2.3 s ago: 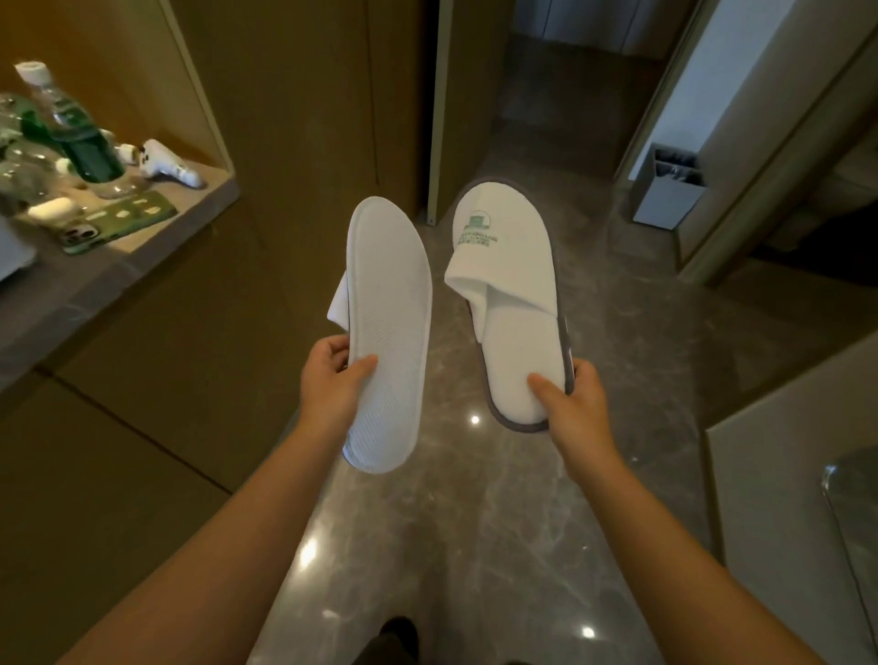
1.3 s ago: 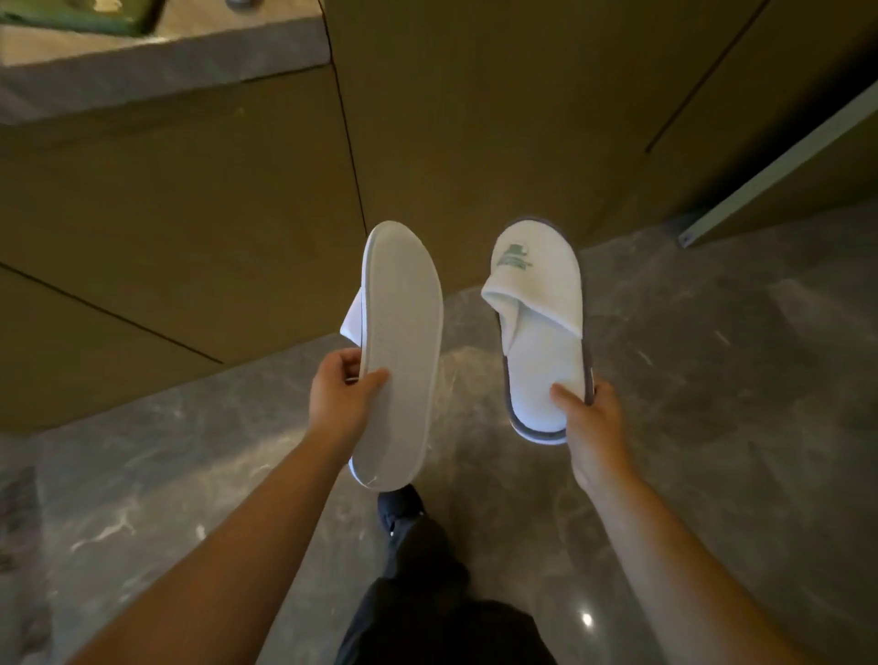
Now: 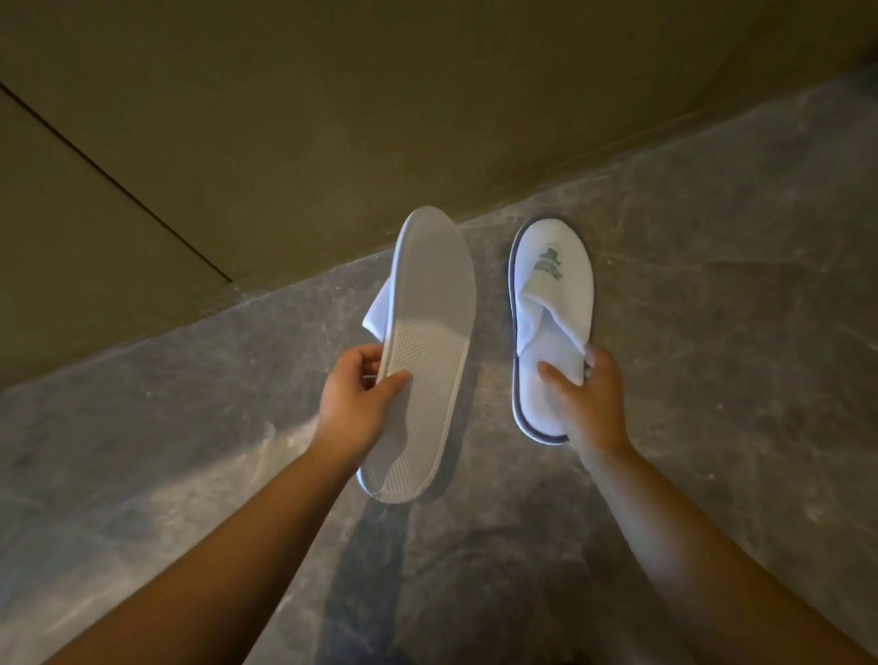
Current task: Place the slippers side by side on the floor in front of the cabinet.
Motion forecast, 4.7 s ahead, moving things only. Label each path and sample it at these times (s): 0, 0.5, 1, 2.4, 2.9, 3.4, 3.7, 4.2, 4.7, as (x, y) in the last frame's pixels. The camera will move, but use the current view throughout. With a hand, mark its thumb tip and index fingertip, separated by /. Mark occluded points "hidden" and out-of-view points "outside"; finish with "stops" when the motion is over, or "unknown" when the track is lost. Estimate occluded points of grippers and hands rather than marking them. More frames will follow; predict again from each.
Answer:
white slipper with grey trim: (421, 354) (478, 341) (394, 354) (245, 418) (241, 418) (243, 422) (246, 427) stops
white slipper with grey trim: (551, 329) (558, 317) (558, 317) (558, 317) (552, 318) (465, 354) (400, 367) (393, 365) (379, 374)
left hand: (405, 367)/(394, 353) (444, 381)/(440, 354) (377, 422)/(371, 405) (323, 507)/(280, 438) (328, 503)/(276, 434) (322, 517)/(281, 438) (316, 534)/(288, 448) (319, 521)/(289, 449) (320, 522)/(283, 450)
right hand: (536, 361)/(570, 347) (474, 310)/(469, 299) (426, 349)/(417, 339) (368, 453)/(377, 389) (497, 414)/(549, 362) (462, 457)/(493, 393) (396, 470)/(429, 400) (393, 476)/(425, 404) (382, 476)/(413, 401)

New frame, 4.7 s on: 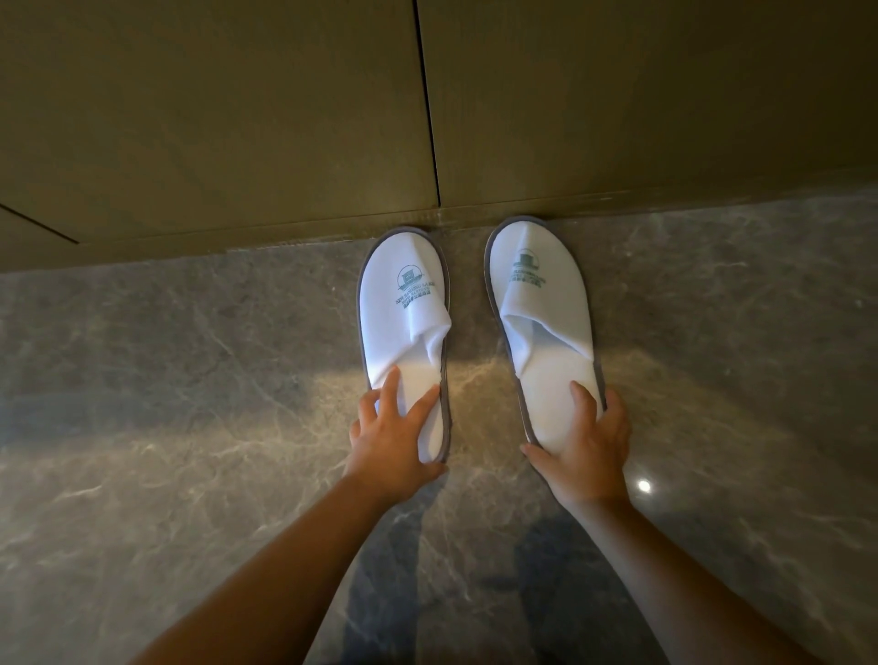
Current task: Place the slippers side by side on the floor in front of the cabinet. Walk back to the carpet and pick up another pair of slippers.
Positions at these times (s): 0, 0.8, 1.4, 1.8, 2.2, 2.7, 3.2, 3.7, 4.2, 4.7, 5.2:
white slipper with grey trim: (406, 347) (395, 327) stops
white slipper with grey trim: (546, 341) (270, 426) stops
left hand: (450, 461)/(433, 381) (309, 502)/(308, 437) unknown
right hand: (520, 441)/(573, 380) (499, 405)/(490, 375) unknown

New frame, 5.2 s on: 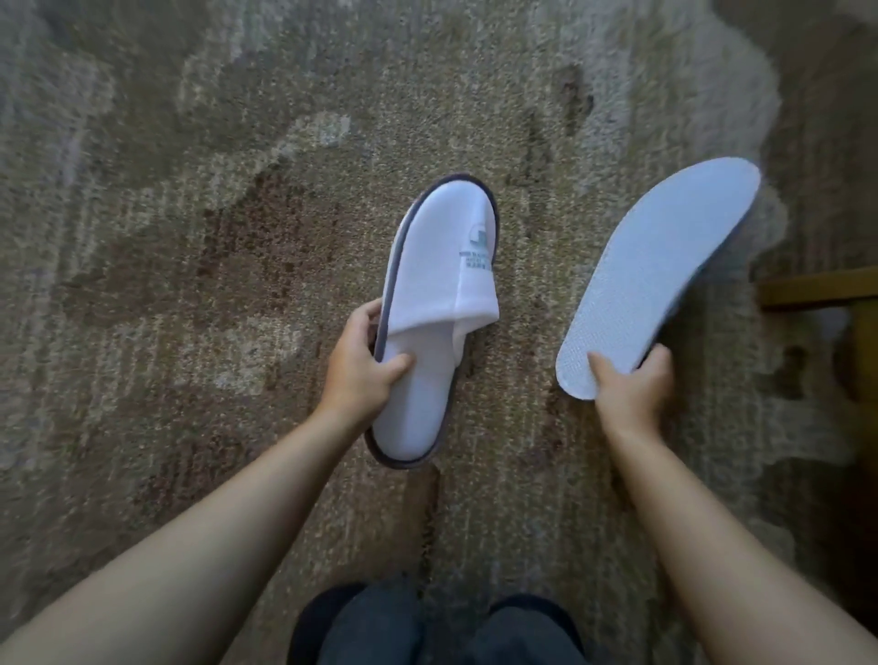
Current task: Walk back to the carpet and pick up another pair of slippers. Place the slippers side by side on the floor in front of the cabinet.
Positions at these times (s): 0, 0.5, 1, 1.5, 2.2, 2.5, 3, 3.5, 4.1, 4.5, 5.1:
white slipper with grey trim: (434, 318) hidden hidden hidden hidden hidden hidden hidden hidden hidden outside
white slipper with grey trim: (652, 274) hidden hidden hidden hidden hidden hidden hidden hidden hidden outside

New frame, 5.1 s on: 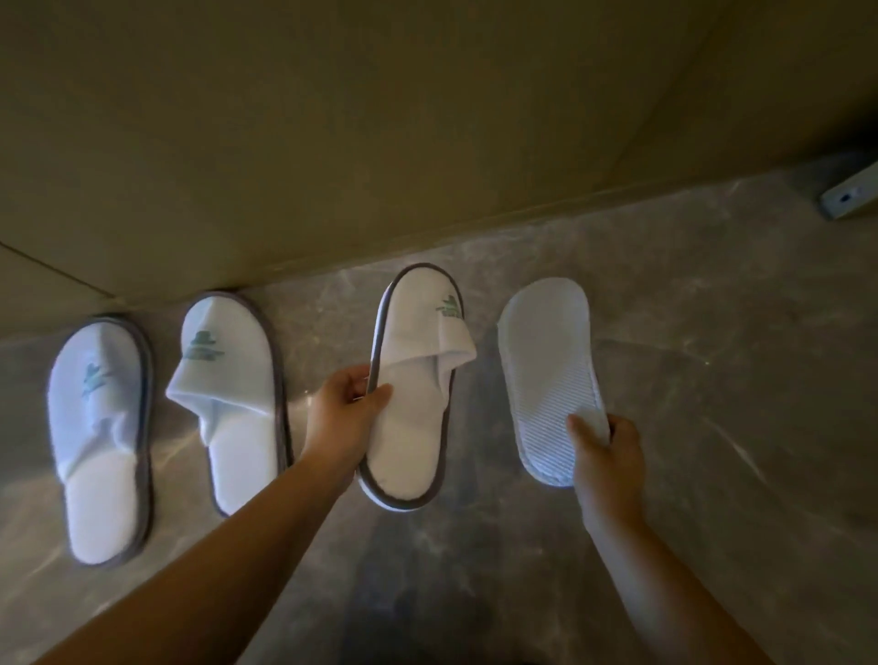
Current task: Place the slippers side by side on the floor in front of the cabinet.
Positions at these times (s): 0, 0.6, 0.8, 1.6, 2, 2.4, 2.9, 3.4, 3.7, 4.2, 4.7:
white slipper with grey trim: (414, 385) (455, 372) (448, 365) (401, 368) (361, 368) (366, 367) (361, 368) stops
white slipper with grey trim: (551, 380) (574, 336) (574, 336) (574, 336) (574, 336) (574, 336) (574, 336) (574, 336) (575, 327) (486, 325) (492, 336)
left hand: (391, 384)/(385, 370) (423, 376)/(422, 357) (401, 404)/(390, 366) (306, 478)/(280, 409) (303, 479)/(278, 413) (304, 479)/(277, 411) (304, 477)/(272, 408) (396, 457)/(380, 389) (398, 461)/(379, 392) (511, 363)/(491, 338) (487, 391)/(453, 339)
right hand: (569, 413)/(583, 413) (462, 390)/(470, 376) (458, 389)/(477, 359) (358, 442)/(419, 372) (338, 445)/(372, 377) (338, 440)/(375, 378) (326, 441)/(369, 378) (502, 405)/(555, 371) (533, 404)/(596, 377) (533, 399)/(531, 391) (526, 406)/(538, 391)

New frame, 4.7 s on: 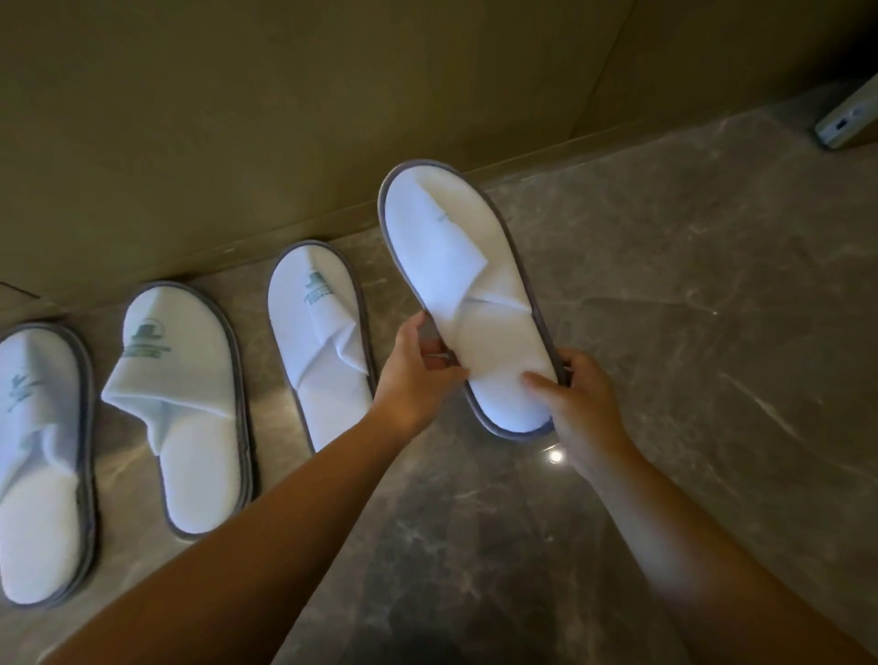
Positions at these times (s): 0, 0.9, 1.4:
white slipper with grey trim: (471, 299) (456, 315) (453, 317)
left hand: (470, 359)/(427, 307) (384, 466)/(365, 379) (385, 465)/(365, 380)
right hand: (517, 372)/(529, 353) (445, 409)/(494, 342) (446, 411)/(492, 344)

